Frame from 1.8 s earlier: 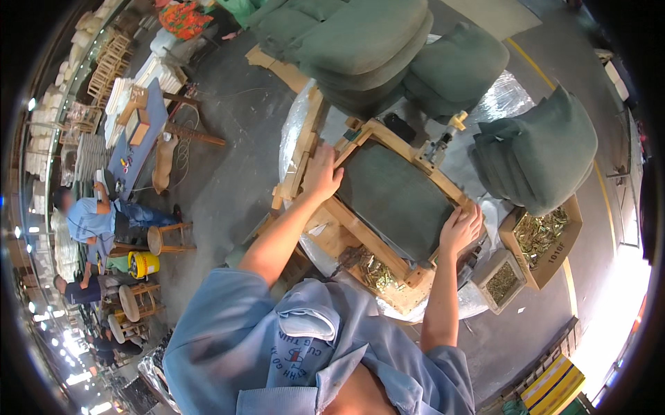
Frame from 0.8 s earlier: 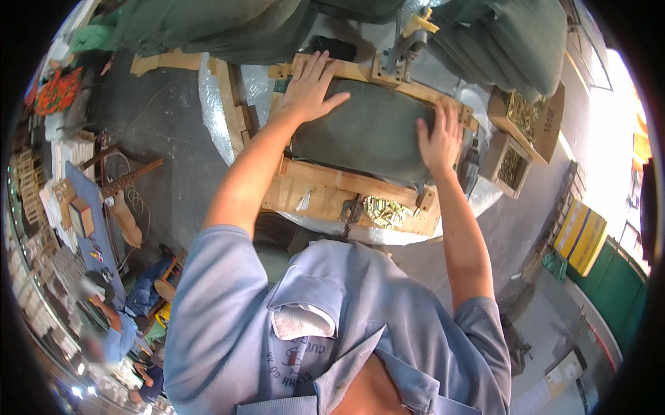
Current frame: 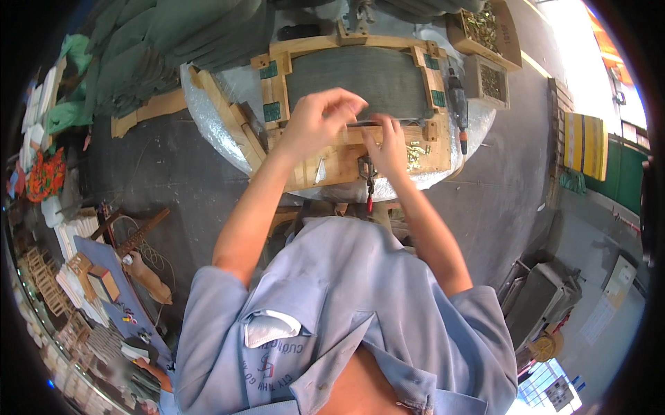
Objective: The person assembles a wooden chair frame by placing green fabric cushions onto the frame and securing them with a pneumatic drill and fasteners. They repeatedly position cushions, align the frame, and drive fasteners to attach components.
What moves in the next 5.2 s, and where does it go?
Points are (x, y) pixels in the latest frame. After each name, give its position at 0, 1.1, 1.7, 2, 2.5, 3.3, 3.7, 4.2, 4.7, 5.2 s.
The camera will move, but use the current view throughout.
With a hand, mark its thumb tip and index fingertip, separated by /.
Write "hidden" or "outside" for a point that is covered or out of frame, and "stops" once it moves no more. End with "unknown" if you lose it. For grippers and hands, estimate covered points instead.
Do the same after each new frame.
green fabric cushion: (359, 81) (359, 81) (359, 81) (368, 86) (369, 95) (369, 91) (369, 89) (376, 90) stops
red-handled toggle clamp: (369, 178) hidden (370, 174) (366, 176) (361, 183) (371, 170) stops
left hand: (356, 107)/(358, 109) (396, 258)/(420, 226) (359, 146)/(361, 127) (345, 95)/(341, 71) (339, 78)/(335, 53) (337, 78)/(334, 54) (332, 71)/(332, 49) (335, 77)/(334, 59) (367, 149)/(363, 129) (365, 146)/(364, 128)
right hand: (368, 134)/(378, 120) (367, 199)/(377, 196) (365, 203)/(376, 193) (363, 203)/(372, 191) (358, 210)/(367, 211) (367, 196)/(375, 188) (350, 207)/(353, 195) (362, 183)/(359, 188) (365, 189)/(361, 195) (368, 201)/(362, 205)

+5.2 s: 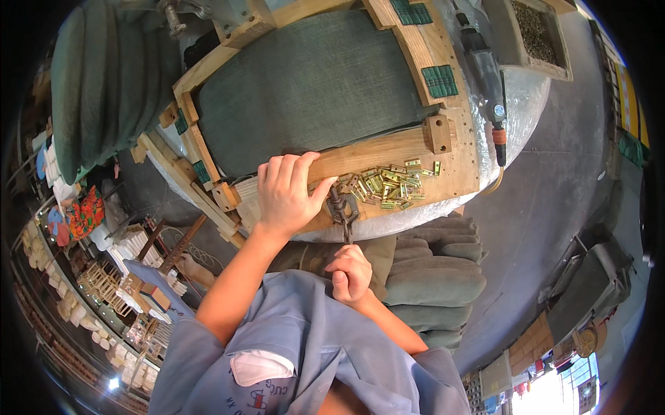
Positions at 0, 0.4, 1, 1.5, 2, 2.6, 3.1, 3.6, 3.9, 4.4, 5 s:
green fabric cushion: (309, 91) (309, 91) (303, 80) (293, 103) stops
red-handled toggle clamp: (343, 210) (341, 197) (318, 185) (335, 211) stops
yellow-handled toggle clamp: (185, 10) (185, 10) (185, 10) (185, 10) (185, 10) (164, 16) (152, 22) (123, 49) (115, 58) (114, 64) (165, 16)
curved wooden bar with holes: (187, 185) (187, 185) (187, 185) (187, 185) (187, 185) (171, 166) (166, 221) (235, 194) (264, 73) (247, 64) (255, 62)
left hand: (330, 178)/(316, 157) (261, 116)/(240, 99) (261, 77)/(246, 58) (216, 88)/(192, 73) (234, 84)/(213, 63) (185, 143)/(168, 152) (163, 227)/(163, 219) (222, 203)/(226, 171) (281, 53)/(272, 56) (260, 41)/(255, 54) (243, 64)/(269, 51)
right hand: (329, 271)/(328, 268) (309, 204)/(312, 208) (322, 163)/(331, 165) (403, 2)/outside (352, 17)/outside outside outside outside outside outside outside

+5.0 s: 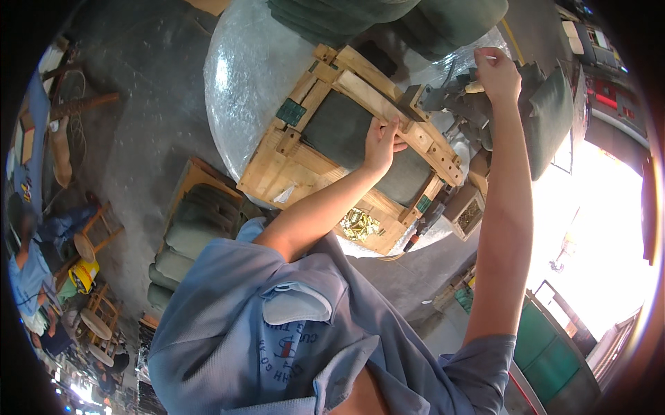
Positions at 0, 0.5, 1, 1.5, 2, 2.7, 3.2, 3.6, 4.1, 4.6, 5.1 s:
yellow-handled toggle clamp: (452, 96) (449, 103) (442, 109) stops
small brass bracket: hidden hidden hidden hidden hidden hidden (366, 232) (367, 234) (422, 170) stops
small brass bracket: hidden hidden hidden hidden hidden hidden (348, 231) (346, 225) (336, 171) (322, 95) (315, 89)
left hand: (395, 117)/(396, 118) (372, 110)/(389, 110) (380, 121)/(387, 119) (302, 72)/(292, 65) (309, 86)/(294, 71) (318, 80)/(306, 65) (349, 242)/(348, 238) (342, 237)/(346, 234) (330, 139)/(341, 138) (332, 106)/(319, 95) (318, 99)/(313, 98)
right hand: (476, 54)/(480, 53) (471, 52)/(475, 60) (445, 60)/(447, 69) (472, 173)/(471, 172) (444, 188)/(438, 193) (444, 185)/(438, 185) (360, 240)/(362, 236) (364, 239)/(366, 239) (420, 176)/(424, 178) stops

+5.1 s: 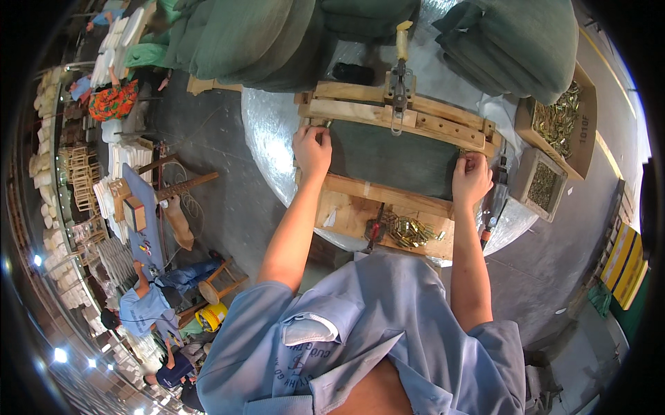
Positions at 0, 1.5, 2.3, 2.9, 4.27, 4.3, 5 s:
pneumatic screwdriver: (496, 197) (500, 212) (481, 280) (523, 290) (570, 289) (569, 294) (525, 308)
small screws: hidden (450, 219) hidden hidden hidden hidden (427, 208)
left hand: (327, 132)/(324, 132) (453, 223)/(449, 220) (490, 211)/(483, 228) (497, 204)/(500, 213) (437, 202)/(440, 208) (445, 199)/(449, 207) (412, 173)/(433, 188)
right hand: (464, 159)/(469, 159) (489, 222)/(500, 209) (447, 305)/(465, 296) (534, 303)/(545, 277) (567, 270)/(584, 261) (566, 276)/(583, 266) (527, 297)/(547, 273)

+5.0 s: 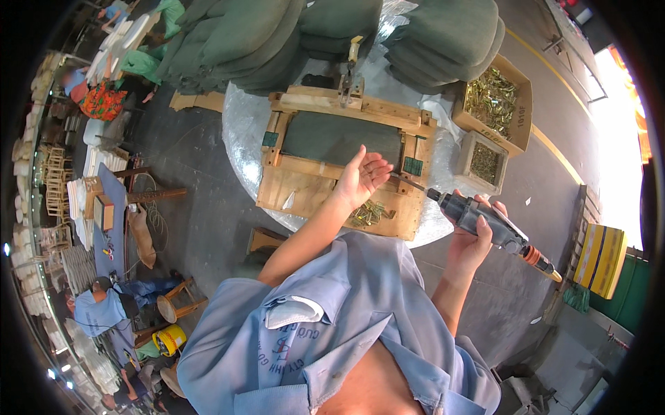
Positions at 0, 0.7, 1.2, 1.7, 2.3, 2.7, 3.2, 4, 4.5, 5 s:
pneumatic screwdriver: (480, 221) (471, 221) (474, 220) (473, 210) (473, 199) (474, 190) (468, 159) (457, 149) stops
small screws: (374, 175) (381, 181) (385, 177) (389, 174) (386, 182) (396, 180) hidden hidden hidden hidden
left hand: (359, 145)/(377, 157) (373, 153)/(401, 165) (377, 166)/(388, 173) (382, 170)/(389, 171) (385, 179)/(387, 180) (390, 175)/(393, 177) (389, 154)/(397, 145) (391, 161)/(403, 145) stops
right hand: (481, 219)/(495, 200) (462, 215)/(482, 196) (469, 214)/(487, 196) (469, 205)/(482, 190) (471, 192)/(478, 179) (475, 184)/(479, 173) (454, 148)/(472, 140) (437, 140)/(455, 130) (431, 138)/(450, 128) (431, 137)/(450, 127)

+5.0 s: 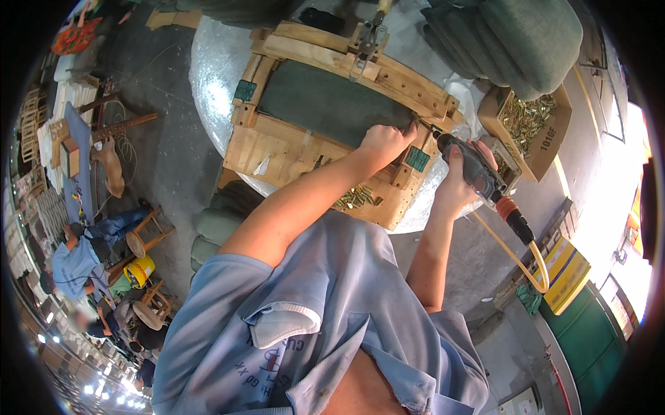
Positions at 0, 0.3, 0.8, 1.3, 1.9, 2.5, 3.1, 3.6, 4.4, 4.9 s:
pneumatic screwdriver: (476, 172) (476, 171) (475, 171) (468, 170) (472, 150) (458, 261) (454, 288) (452, 290) (475, 172) (470, 159)
small screws: hidden hidden hidden hidden hidden (389, 168) (387, 180) (387, 195) hidden hidden
left hand: (396, 139)/(412, 126) (396, 139)/(412, 125) (397, 138)/(411, 126) (396, 139)/(411, 126) (396, 135)/(409, 122) (374, 145)/(390, 146) (383, 168)/(392, 172) (384, 192)/(387, 196) (355, 100)/(353, 109) (356, 101)/(353, 111)
right hand: (455, 147)/(480, 145) (455, 147)/(481, 144) (454, 147)/(479, 145) (448, 145)/(475, 143) (448, 132)/(472, 129) (447, 247)/(477, 240) (449, 280)/(473, 269) (449, 286)/(470, 272) (456, 149)/(480, 148) (449, 139)/(472, 137)

